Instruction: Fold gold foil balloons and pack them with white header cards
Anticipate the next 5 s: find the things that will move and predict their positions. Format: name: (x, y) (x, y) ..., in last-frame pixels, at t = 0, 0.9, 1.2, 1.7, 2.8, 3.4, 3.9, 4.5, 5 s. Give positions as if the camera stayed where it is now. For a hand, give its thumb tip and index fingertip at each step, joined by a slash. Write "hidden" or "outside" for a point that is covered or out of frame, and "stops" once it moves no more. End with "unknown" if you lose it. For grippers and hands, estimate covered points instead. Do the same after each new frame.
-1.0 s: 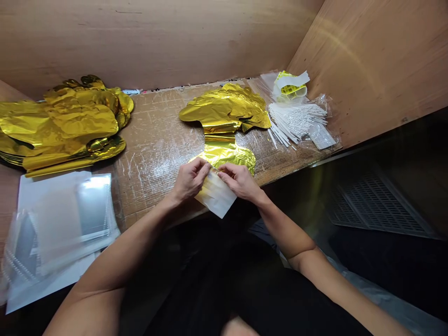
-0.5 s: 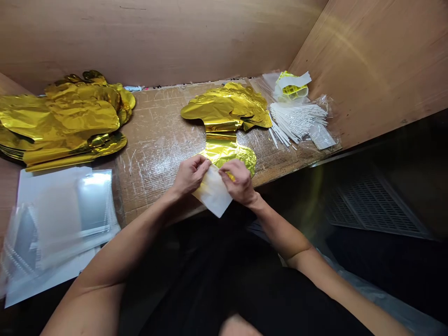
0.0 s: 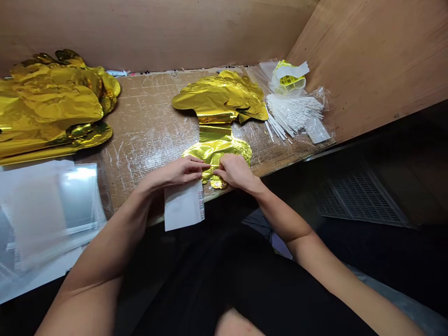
white sticker label sheet: (184, 204) (203, 171) (201, 176) (190, 189) (190, 196) (193, 187) (194, 175) (201, 178) (202, 180)
gold foil balloon: (217, 150) (213, 91) (213, 91) (213, 91) hidden hidden hidden hidden hidden
gold foil balloon: hidden (227, 153) (227, 153) (227, 153) (223, 122) (216, 123) (220, 96) stops
left hand: (205, 176)/(212, 173) (192, 145)/(192, 150) (197, 152)/(197, 153) (189, 168)/(196, 167) (179, 174)/(190, 159) (182, 166)/(187, 151) (183, 155)/(178, 138) (198, 153)/(193, 157) (198, 153)/(195, 156)
right hand: (217, 168)/(222, 170) (225, 113)/(221, 120) (198, 147)/(197, 152) (218, 164)/(225, 165) (224, 141)/(232, 138) (224, 130)/(232, 131) (255, 79)/(257, 81) (205, 159)/(200, 158) (205, 161)/(201, 160)

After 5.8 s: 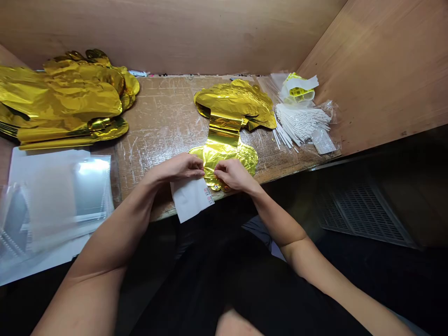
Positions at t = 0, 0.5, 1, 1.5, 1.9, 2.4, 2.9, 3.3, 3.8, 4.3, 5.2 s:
white sticker label sheet: (191, 198) (183, 200) (194, 196) (203, 176) (202, 178) (204, 186) (190, 191) (189, 196) (185, 191) (206, 212) (216, 210)
gold foil balloon: (223, 155) (220, 154) (240, 105) (234, 105) (234, 105) (234, 105) (234, 105) (234, 105) (234, 105) (234, 105) hidden
gold foil balloon: hidden hidden (228, 159) (228, 159) (228, 159) (228, 159) (228, 159) (221, 157) (219, 155) (218, 157) (235, 104)
left hand: (204, 176)/(199, 177) (199, 178)/(198, 177) (205, 170)/(209, 160) (202, 149)/(200, 141) (202, 150)/(201, 142) (209, 166)/(205, 170) (202, 173)/(201, 175) (199, 179)/(195, 181) (196, 174)/(192, 177) (212, 195)/(211, 199) (215, 199)/(212, 202)
right hand: (215, 172)/(215, 176) (219, 170)/(223, 173) (265, 99)/(265, 103) (218, 164)/(212, 162) (214, 167)/(213, 157) (215, 170)/(210, 168) (216, 165)/(215, 169) (216, 175)/(218, 177) (223, 167)/(229, 173) (220, 164)/(227, 171) (267, 93)/(264, 117)

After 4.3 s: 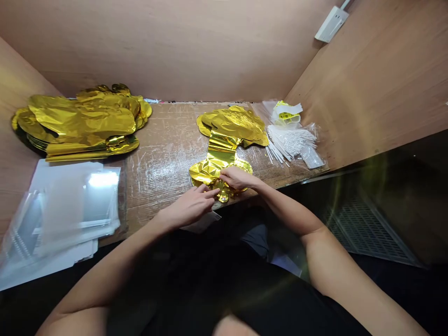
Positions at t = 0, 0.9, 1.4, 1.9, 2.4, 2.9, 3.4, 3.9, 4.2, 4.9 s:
white sticker label sheet: (204, 221) (214, 219) (219, 211) (213, 214) (215, 220) (216, 220) (216, 221) (216, 218) (214, 215) (229, 201)
gold foil balloon: (217, 171) (232, 126) (232, 126) (232, 126) (232, 126) (232, 126) (232, 126) (232, 126) hidden hidden
gold foil balloon: hidden (218, 171) (218, 171) (218, 171) (218, 171) (218, 171) (219, 170) (216, 168) (236, 126) (234, 128)
left hand: (211, 205)/(209, 209) (214, 209)/(210, 212) (216, 198)/(211, 202) (211, 199)/(208, 205) (209, 214)/(217, 210) (211, 214)/(216, 213) (211, 215)/(216, 214) (211, 215)/(216, 213) (211, 208)/(211, 212) (221, 208)/(210, 189)
right hand: (219, 177)/(225, 183) (258, 119)/(257, 137) (225, 198)/(220, 197) (224, 192)/(222, 195) (216, 181)/(217, 180) (219, 192)/(216, 183) (213, 188)/(211, 184) (212, 188)/(217, 189) (251, 118)/(246, 130) (250, 205)/(246, 201)

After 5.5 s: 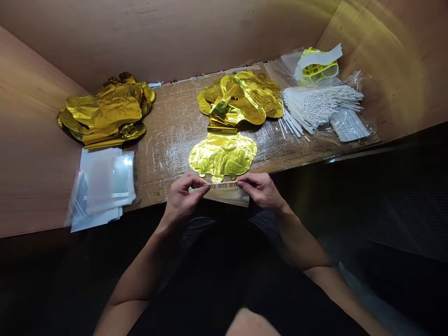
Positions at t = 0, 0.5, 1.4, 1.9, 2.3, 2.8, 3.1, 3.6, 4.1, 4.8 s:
white sticker label sheet: (224, 193) (214, 189) (220, 212) (220, 208) (217, 210) (212, 205) (210, 207) (205, 217) (203, 224) (214, 205)
gold foil balloon: (223, 155) (223, 155) (223, 155) (223, 155) (223, 155) (223, 155) (223, 155) (223, 155) (216, 153) (223, 100)
left hand: (209, 186)/(206, 189) (204, 181)/(202, 183) (211, 187)/(211, 193) (210, 185)/(202, 180) (210, 186)/(208, 182) (203, 184)/(201, 178) (200, 185)/(199, 178) (207, 194)/(212, 192) (212, 197)/(215, 201) (205, 183)/(206, 179)
right hand: (238, 183)/(236, 186) (227, 183)/(236, 190) (215, 189)/(223, 194) (215, 185)/(222, 193) (213, 186)/(215, 190) (211, 183)/(205, 183) (208, 184)/(199, 181) (212, 165)/(212, 169) (219, 164)/(222, 161) unknown

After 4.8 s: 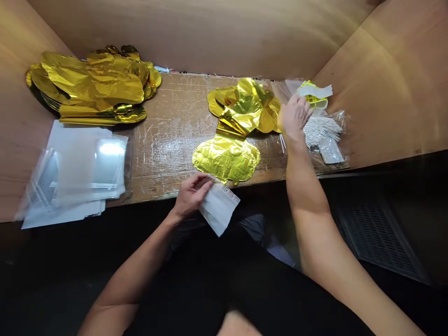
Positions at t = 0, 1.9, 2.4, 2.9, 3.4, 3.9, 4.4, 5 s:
white sticker label sheet: (218, 206) (216, 211) (212, 201) (214, 208) (206, 224) (206, 222) (219, 211) (221, 210)
gold foil balloon: (225, 159) (248, 111) (246, 112) (246, 112) (246, 112) (246, 112) hidden hidden
gold foil balloon: hidden (226, 157) (226, 157) (226, 157) (223, 157) (221, 157) (247, 109) (247, 109)
left hand: (212, 183)/(212, 179) (217, 194)/(221, 192) (200, 178)/(195, 173) (208, 187)/(207, 181) (217, 199)/(225, 198) (218, 199)/(225, 198) (210, 186)/(209, 179) (213, 186)/(210, 179)

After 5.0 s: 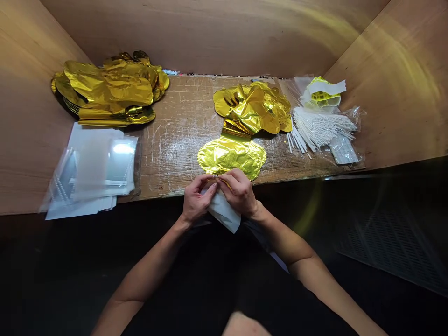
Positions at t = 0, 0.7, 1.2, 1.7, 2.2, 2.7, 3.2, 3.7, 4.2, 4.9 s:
white sticker label sheet: (225, 209) (222, 214) (216, 220) (223, 208) (213, 196) (211, 197) (206, 199) (205, 199) (206, 199) (213, 216)
gold foil balloon: (232, 156) (232, 156) (228, 153) (251, 108) stops
left hand: (217, 185)/(214, 178) (222, 195)/(227, 190) (220, 195)/(230, 195) (215, 188)/(217, 183) (204, 181)/(198, 175) (201, 179)/(195, 174) (197, 180)/(189, 177) (196, 180)/(189, 177) (196, 179)/(188, 176) (217, 199)/(218, 199)
right hand: (220, 181)/(214, 181) (232, 167)/(233, 170) (226, 171)/(230, 172) (265, 108)/(268, 125) (227, 190)/(227, 186) (232, 186)/(228, 189) (225, 188)/(224, 184) (226, 187)/(222, 186) (225, 188)/(221, 185) (227, 171)/(227, 174)

